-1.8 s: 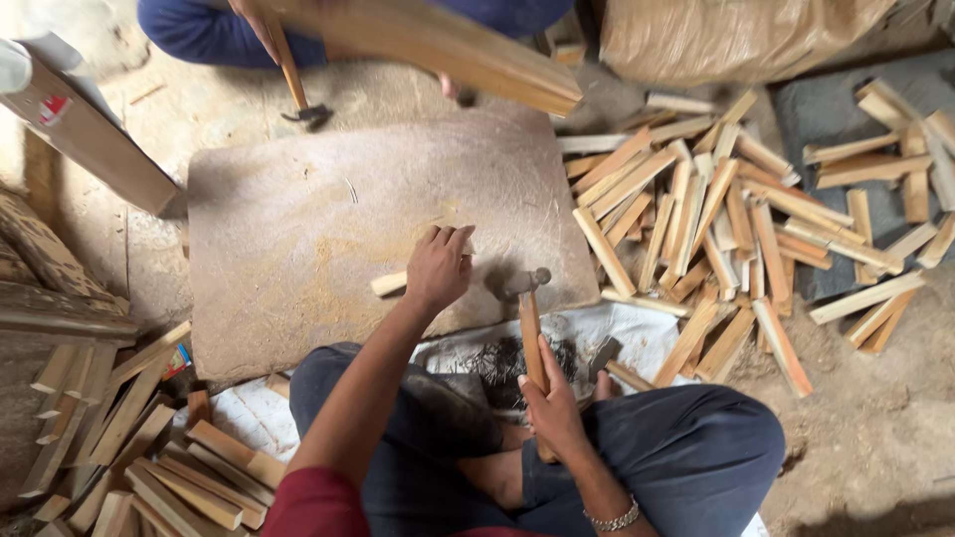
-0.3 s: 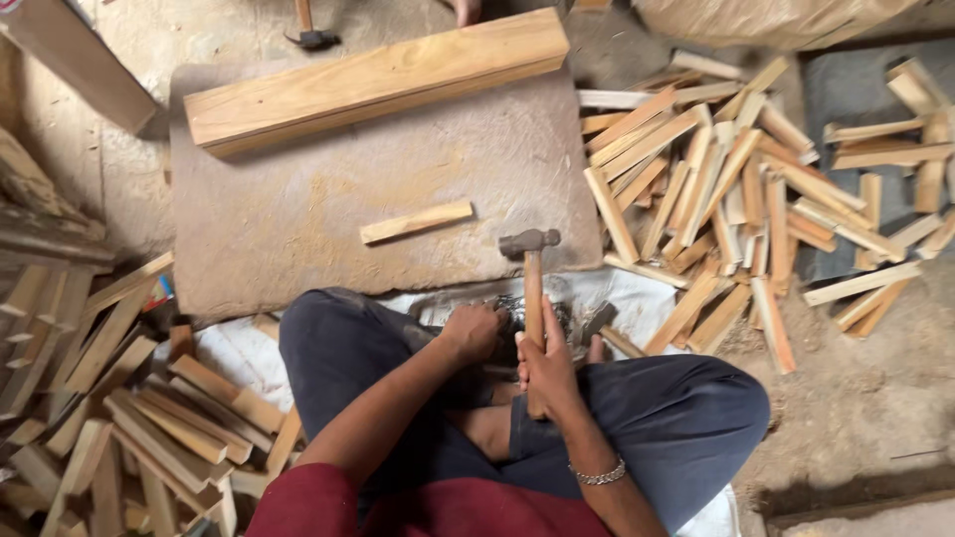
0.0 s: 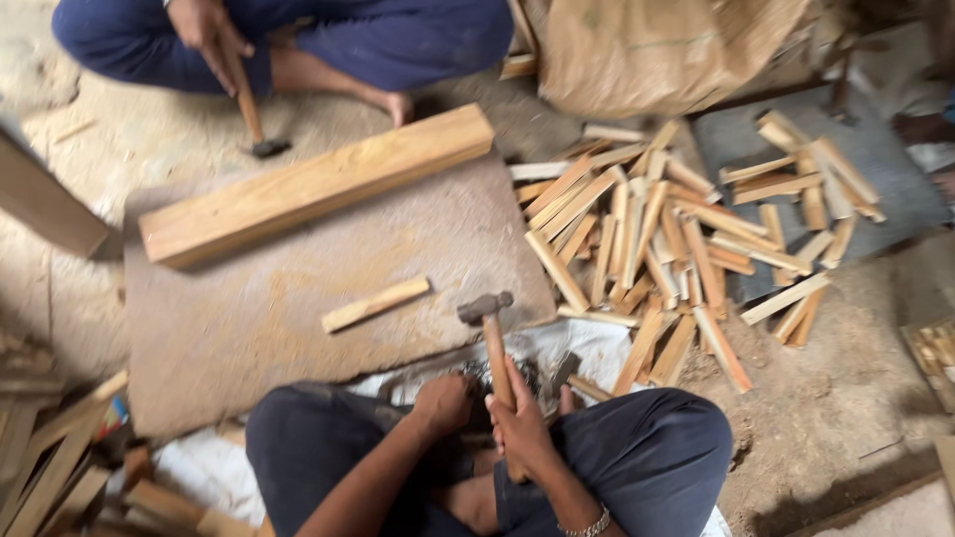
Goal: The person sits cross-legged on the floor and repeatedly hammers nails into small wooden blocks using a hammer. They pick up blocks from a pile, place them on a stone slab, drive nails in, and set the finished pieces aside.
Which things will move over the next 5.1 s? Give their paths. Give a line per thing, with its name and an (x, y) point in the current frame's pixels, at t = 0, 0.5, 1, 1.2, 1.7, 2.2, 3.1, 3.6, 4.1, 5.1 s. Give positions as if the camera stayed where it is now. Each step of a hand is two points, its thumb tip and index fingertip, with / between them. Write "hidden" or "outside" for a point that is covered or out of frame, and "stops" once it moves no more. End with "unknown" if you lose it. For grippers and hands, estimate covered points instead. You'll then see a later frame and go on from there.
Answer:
ball-peen hammer with wooden handle: (497, 361) (494, 361) (477, 315) (447, 310) (479, 348) (482, 351) (447, 301) (441, 304) (486, 371) (490, 361)
small pale wooden block: (376, 304) (376, 304) (376, 304) (376, 304) (355, 316) (354, 318) (357, 317) (358, 316) (365, 309) (372, 339)
left hand: (466, 399)/(471, 392) (468, 387)/(465, 382) (456, 368)/(456, 356) (436, 352)/(435, 350) (407, 285)/(407, 276) (407, 287)/(409, 283) (418, 290)/(388, 255) (399, 294)/(377, 254) (399, 289)/(382, 259) (407, 329)/(388, 300)
right hand: (488, 401)/(507, 359) (486, 403)/(507, 358) (472, 365)/(486, 318) (455, 362)/(464, 313) (475, 398)/(493, 351) (478, 398)/(496, 355) (455, 356)/(464, 310) (456, 358)/(459, 316) (483, 412)/(496, 370) (493, 392)/(494, 388)

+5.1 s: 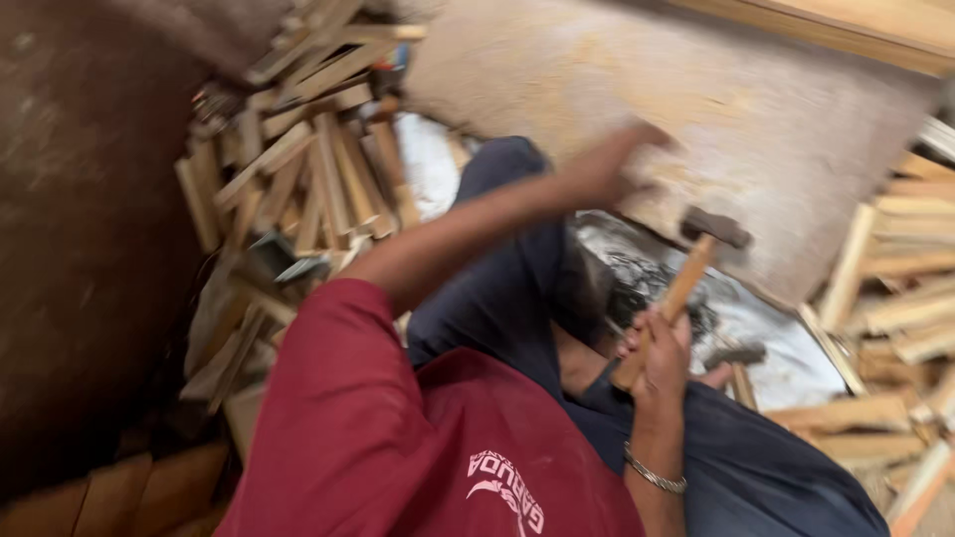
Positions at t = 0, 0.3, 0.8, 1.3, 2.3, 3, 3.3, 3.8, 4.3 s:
small pale wooden block: hidden hidden hidden hidden hidden hidden (358, 115) (365, 100) (582, 168)
bunch of wooden blocks: (310, 33) (310, 33) outside (318, 29) (355, 9) (345, 55) (335, 130) (370, 163) (370, 163)
left hand: (655, 187)/(667, 145) (352, 70)/(348, 39) (360, 22)/outside (354, 28)/outside (368, 46)/outside (326, 113)/(302, 54) (339, 180)/(295, 139) (337, 136)/(301, 107) (546, 176)/(539, 193)

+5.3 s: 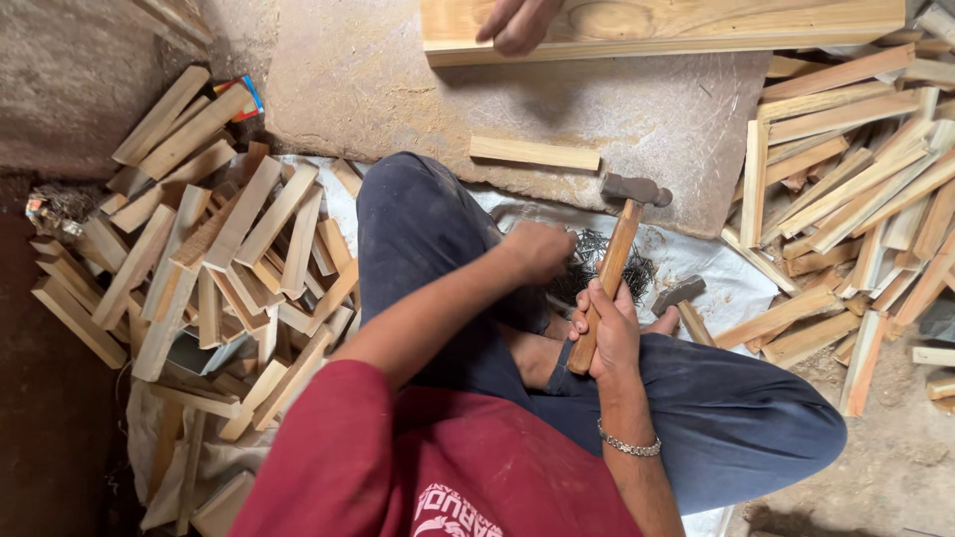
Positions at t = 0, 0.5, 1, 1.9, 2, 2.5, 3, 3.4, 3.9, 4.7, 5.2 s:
ball-peen hammer with wooden handle: (618, 254) (616, 255) (617, 256) (616, 256) (614, 256) (616, 256) (615, 255) (622, 245) (633, 202) (673, 200) (639, 246)
small pale wooden block: (534, 152) (534, 152) (534, 152) (534, 152) (534, 152) (518, 160) (517, 160) (517, 160) (521, 160) stops
left hand: (564, 268)/(563, 249) (563, 258)/(570, 251) (560, 232)/(557, 226) (570, 198)/(577, 190) (577, 181)/(579, 176) (582, 154)/(587, 151) (580, 157)/(587, 155) (586, 166)/(597, 151) (586, 167)/(592, 106) (562, 159)/(577, 99) (567, 163)/(591, 123)
right hand: (596, 282)/(596, 265) (595, 282)/(596, 266) (594, 286)/(595, 268) (591, 286)/(594, 268) (590, 287)/(593, 269) (590, 287)/(592, 272) (589, 287)/(592, 273) (596, 285)/(620, 264) (604, 267)/(641, 225) (623, 258)/(665, 226) (613, 280)/(662, 244)

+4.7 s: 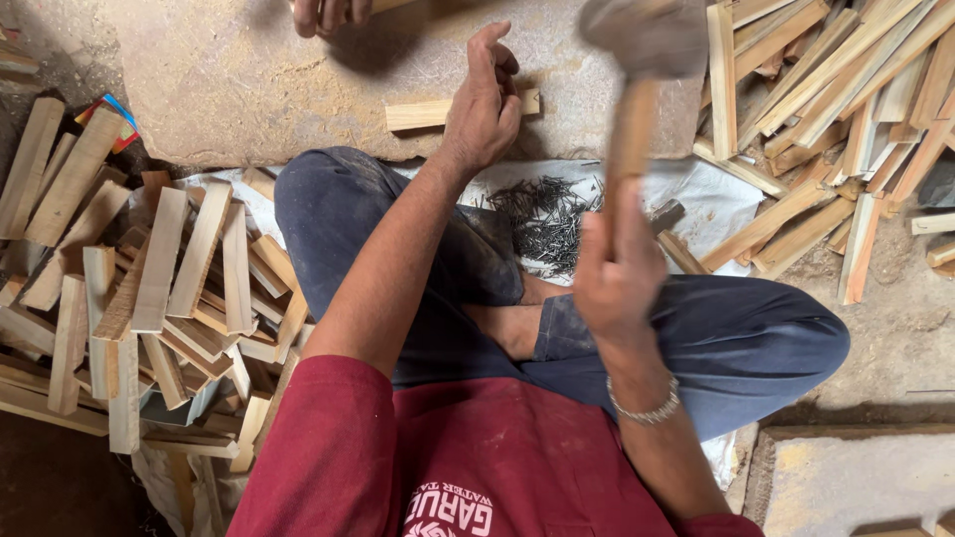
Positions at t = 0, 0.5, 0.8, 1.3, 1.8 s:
ball-peen hammer with wooden handle: (628, 134) (602, 188) (610, 191) stops
small pale wooden block: (457, 109) (457, 106) (488, 105) (457, 122) (476, 95)
left hand: (501, 98)/(499, 22) (507, 101)/(523, 48) (537, 99)/(536, 62) (440, 109)/(410, 84) (507, 103)/(502, 80)
right hand: (585, 213)/(624, 168) (582, 231)/(627, 182) (582, 235)/(620, 192) stops

